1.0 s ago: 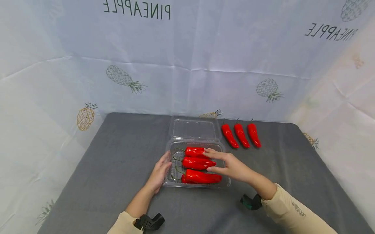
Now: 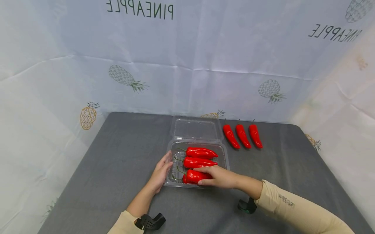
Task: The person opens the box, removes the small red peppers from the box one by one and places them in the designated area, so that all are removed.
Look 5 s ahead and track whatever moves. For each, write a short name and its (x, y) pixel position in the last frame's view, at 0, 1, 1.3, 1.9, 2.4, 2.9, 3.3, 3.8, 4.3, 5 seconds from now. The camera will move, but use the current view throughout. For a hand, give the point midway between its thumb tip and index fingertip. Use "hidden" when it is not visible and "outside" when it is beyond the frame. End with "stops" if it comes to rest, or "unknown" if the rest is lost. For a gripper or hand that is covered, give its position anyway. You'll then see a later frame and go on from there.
red pepper: (202, 177) (205, 169) (213, 162) (225, 152) (233, 146) (249, 141) (265, 137) (268, 133) (269, 133) (267, 135)
right hand: (195, 180) (201, 168) (210, 159) (225, 148) (236, 144) (255, 139) (271, 134) (276, 131) (276, 131) (274, 136)

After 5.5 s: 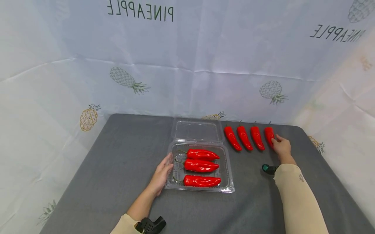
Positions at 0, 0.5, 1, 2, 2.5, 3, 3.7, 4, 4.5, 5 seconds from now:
right hand: (278, 137) (275, 130) (266, 128) (233, 134) (212, 152) (197, 171) (196, 184) (195, 185) (194, 184) (193, 178)

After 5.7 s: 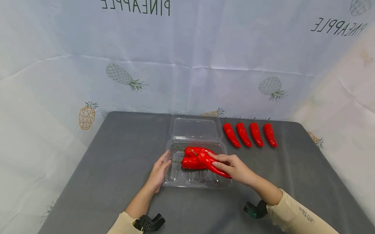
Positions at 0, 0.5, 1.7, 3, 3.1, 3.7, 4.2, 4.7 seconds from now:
red pepper: (213, 165) (224, 163) (238, 171) (238, 174) (238, 174) (240, 178) stops
right hand: (211, 162) (226, 157) (243, 166) (245, 167) (246, 165) (239, 152) (221, 148) (202, 152)

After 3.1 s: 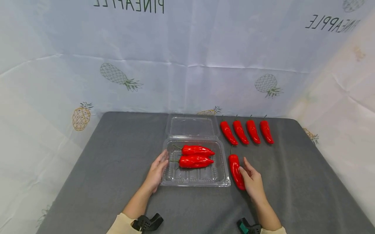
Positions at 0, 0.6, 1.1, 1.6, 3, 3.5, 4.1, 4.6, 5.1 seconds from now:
red pepper: (195, 162) (195, 162) (195, 162) (195, 162) (190, 165) (190, 170) (189, 168) (192, 166) (202, 161)
right hand: (243, 163) (236, 150) (218, 146) (200, 150) (190, 167) (184, 169) (183, 169) (188, 165) (199, 160)

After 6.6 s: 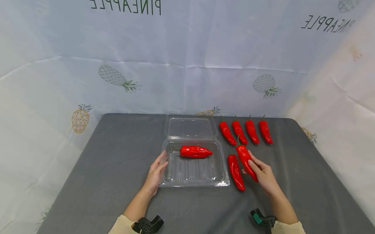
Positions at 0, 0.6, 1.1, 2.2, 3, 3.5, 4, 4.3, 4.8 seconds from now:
right hand: (250, 157) (256, 162) (255, 165) (263, 156) (233, 136) (208, 137) (191, 145) (189, 150) (188, 156)

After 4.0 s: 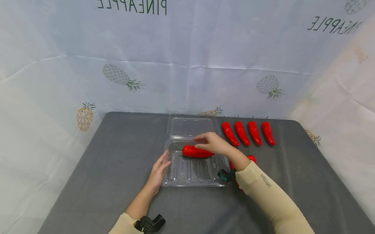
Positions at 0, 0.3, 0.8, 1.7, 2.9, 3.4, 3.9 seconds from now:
red pepper: (197, 152) (197, 153) (194, 154) (195, 157) (223, 155) (240, 159) (259, 160)
right hand: (194, 145) (192, 150) (191, 156) (189, 158) (220, 151) (241, 153) (260, 153)

